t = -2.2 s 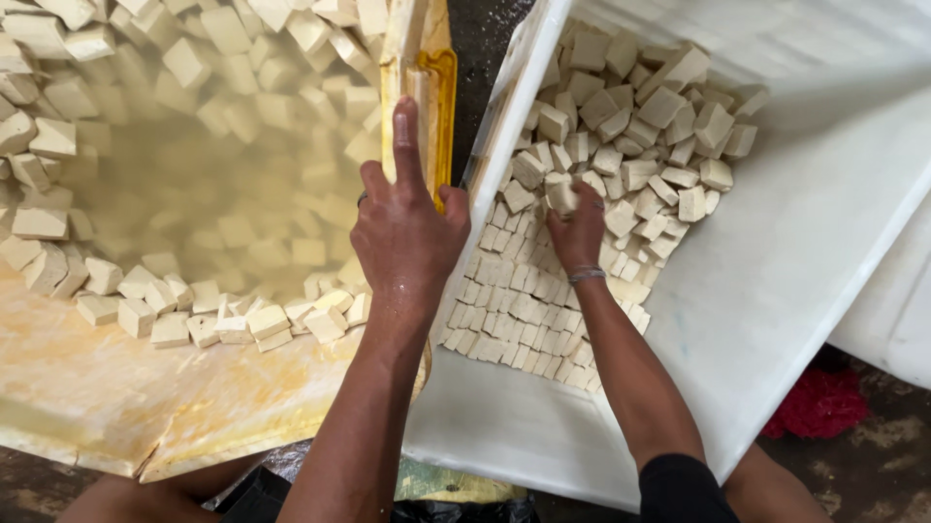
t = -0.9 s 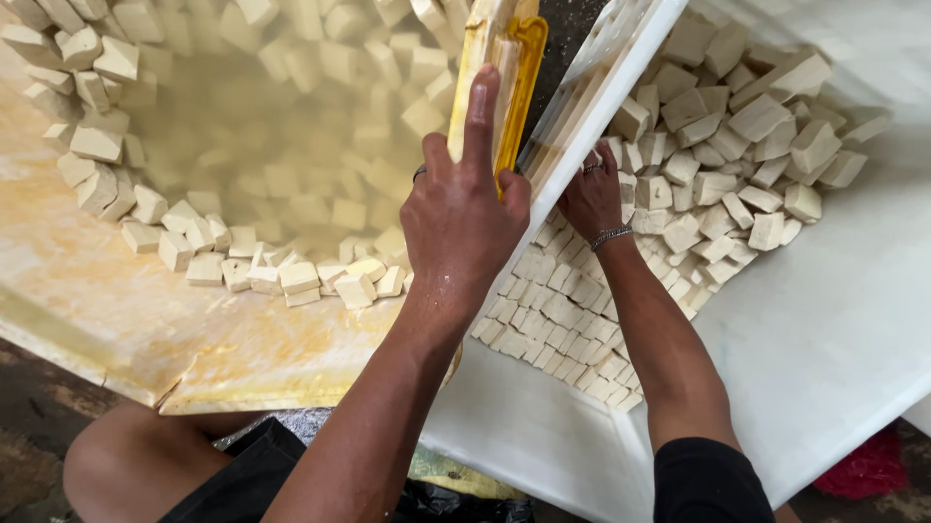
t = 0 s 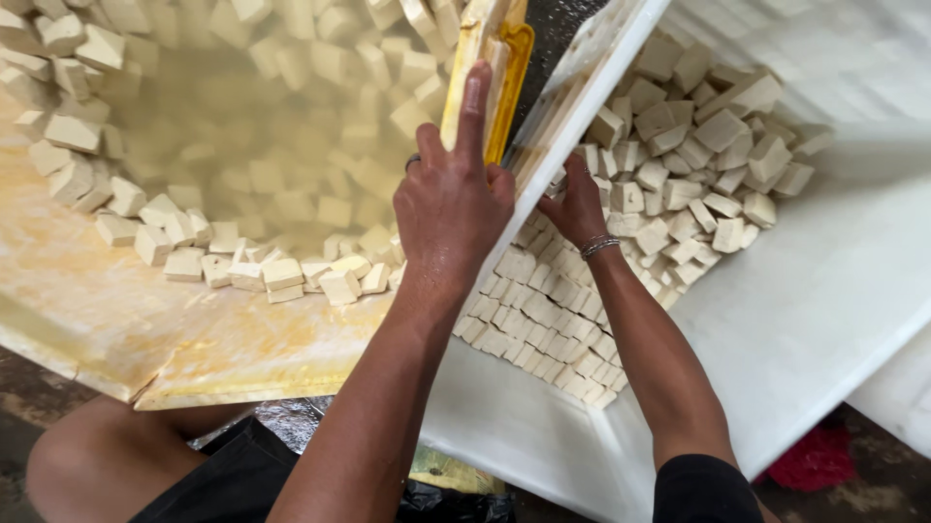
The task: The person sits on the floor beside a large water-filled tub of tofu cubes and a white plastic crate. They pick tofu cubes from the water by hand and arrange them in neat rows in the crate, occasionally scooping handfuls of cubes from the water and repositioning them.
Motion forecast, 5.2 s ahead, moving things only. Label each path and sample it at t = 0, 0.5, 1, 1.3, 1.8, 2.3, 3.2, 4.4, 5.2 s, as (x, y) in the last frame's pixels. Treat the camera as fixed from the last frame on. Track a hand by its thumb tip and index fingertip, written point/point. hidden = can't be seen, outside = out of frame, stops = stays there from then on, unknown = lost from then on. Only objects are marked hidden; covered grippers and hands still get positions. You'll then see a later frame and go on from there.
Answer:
bunch of tofu cubes: (557, 185) (611, 186) hidden hidden hidden (635, 256) (640, 301) (653, 316) (653, 316)
bunch of tofu cubes: hidden hidden hidden hidden hidden hidden hidden (734, 158) (756, 144)
left hand: (482, 171)/(471, 64) (485, 171)/(475, 61) (492, 168)/(481, 59) (496, 171)/(486, 60) (493, 170)/(487, 60) (484, 165)/(465, 62) (467, 165)/(448, 53) (441, 169)/(416, 58) (439, 171)/(422, 61)
right hand: (532, 197)/(556, 153) (589, 194)/(628, 165) (560, 181)/(568, 164) (552, 183)/(561, 169) (550, 170)/(562, 154) (634, 276)/(633, 238) (626, 299)/(639, 297) (728, 168)/(753, 140) (731, 156)/(768, 134)

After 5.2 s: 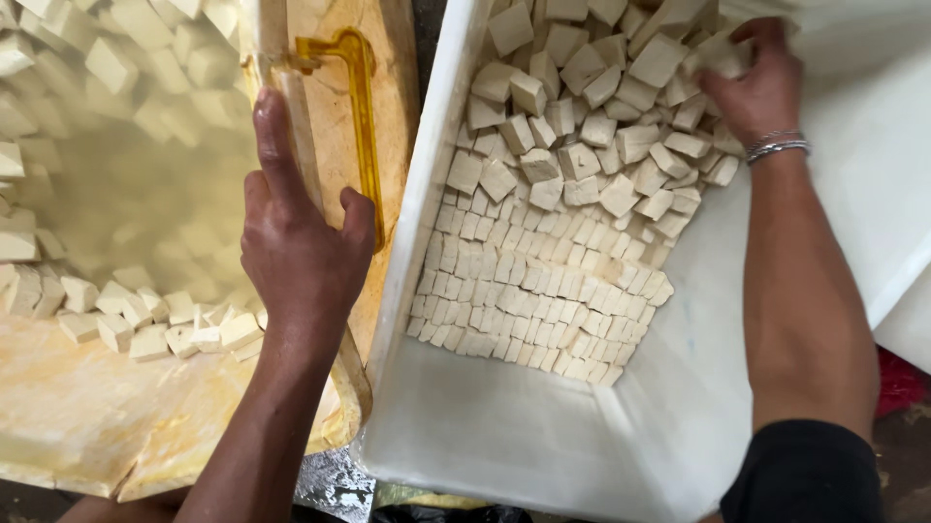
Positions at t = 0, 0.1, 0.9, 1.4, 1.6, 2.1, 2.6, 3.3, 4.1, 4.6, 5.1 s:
bunch of tofu cubes: (720, 57) (720, 50) (696, 60) (663, 45) (660, 48) (660, 46) (668, 63) (594, 238) (557, 253) (570, 251) (577, 250)
left hand: (340, 200)/(255, 101) (341, 198)/(255, 102) (342, 199)/(258, 95) (352, 197)/(266, 97) (359, 191)/(270, 92) (364, 193)/(281, 97) (365, 188)/(287, 102) (372, 174)/(297, 87) (372, 175)/(285, 76) (368, 175)/(278, 74) (364, 175)/(273, 74)
right hand: (695, 78)/(732, 41) (694, 77)/(728, 40) (672, 105)/(724, 40) (640, 78)/(721, 20) (630, 85)/(706, 19) (643, 77)/(730, 6) (660, 68)/outside (610, 260)/(591, 203) (564, 257)/(555, 242) (587, 251)/(581, 220) (602, 275)/(614, 238)

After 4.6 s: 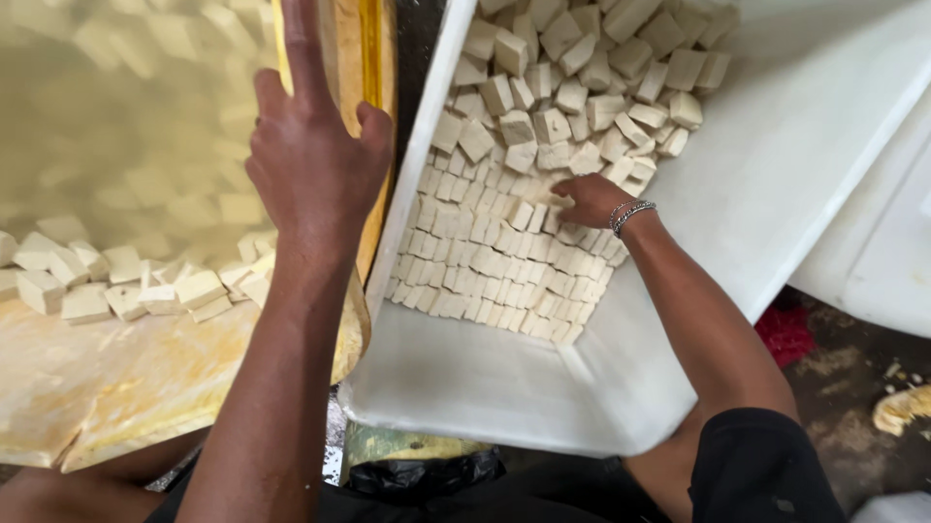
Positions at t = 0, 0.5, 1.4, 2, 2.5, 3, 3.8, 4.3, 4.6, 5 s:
bunch of tofu cubes: hidden hidden hidden (614, 135) (638, 120) (628, 131) (615, 130) (582, 151) (587, 144) (582, 167)
left hand: (360, 115)/outside (356, 115)/outside (354, 118)/outside (348, 127)/outside (341, 127)/outside (339, 127)/outside (351, 120)/outside (348, 121)/outside (356, 116)/outside (360, 116)/outside
right hand: (550, 221)/(543, 191) (562, 245)/(572, 211) (534, 240)/(546, 194) (600, 139)/(621, 142) (625, 131)/(646, 115) (623, 147)/(634, 121) (610, 155)/(622, 118) (569, 175)/(581, 139) (567, 175)/(600, 138) (568, 185)/(590, 151)

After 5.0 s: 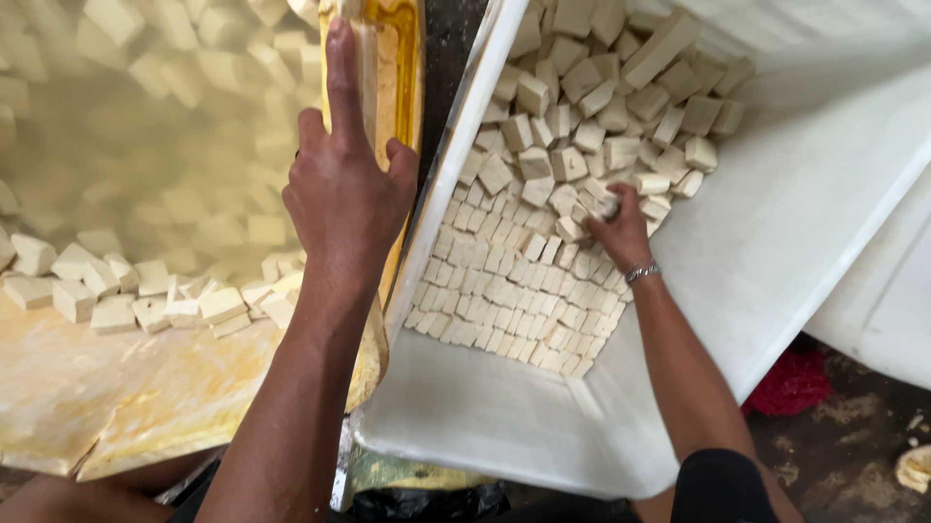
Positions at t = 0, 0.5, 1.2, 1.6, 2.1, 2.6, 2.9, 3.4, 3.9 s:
bunch of tofu cubes: (596, 202) (582, 210) (519, 201) (493, 213) (498, 217) (505, 235) (498, 243) (489, 231) (503, 233)
right hand: (582, 218)/(605, 186) (558, 217)/(604, 191) (516, 226)/(523, 188) (497, 235)/(499, 202) (509, 243)/(501, 193) (525, 254)/(499, 222) (525, 261)/(491, 223) (499, 248)/(486, 224) (518, 208)/(527, 189)

